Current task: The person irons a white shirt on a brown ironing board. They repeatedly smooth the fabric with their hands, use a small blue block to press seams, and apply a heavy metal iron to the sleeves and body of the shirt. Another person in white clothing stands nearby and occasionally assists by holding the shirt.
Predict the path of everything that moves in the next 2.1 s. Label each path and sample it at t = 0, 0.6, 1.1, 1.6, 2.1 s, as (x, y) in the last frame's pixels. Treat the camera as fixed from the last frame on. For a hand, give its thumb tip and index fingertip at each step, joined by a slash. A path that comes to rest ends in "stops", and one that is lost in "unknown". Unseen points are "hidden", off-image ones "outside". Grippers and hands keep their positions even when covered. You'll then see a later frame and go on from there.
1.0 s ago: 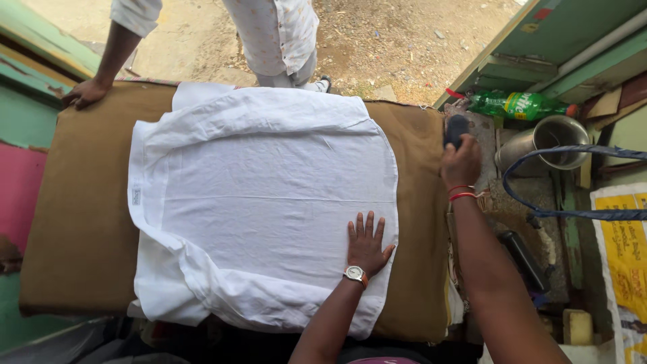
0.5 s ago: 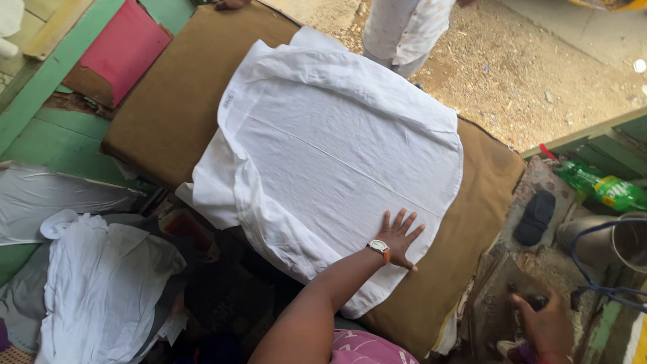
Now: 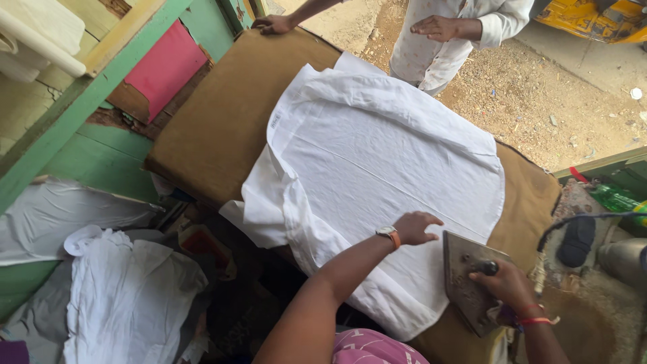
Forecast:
heavy metal iron: (475, 280) (331, 160) (318, 113) (327, 136) (376, 139)
left hand: (436, 239)/(439, 223) (295, 118)/(292, 118) (301, 116)/(300, 118) (172, 162)/(169, 160) (183, 254)/(181, 258)
right hand: (472, 275)/(480, 269) (331, 158)/(345, 143) (341, 94)/(358, 95) (338, 131)/(354, 111) (395, 135)/(400, 122)

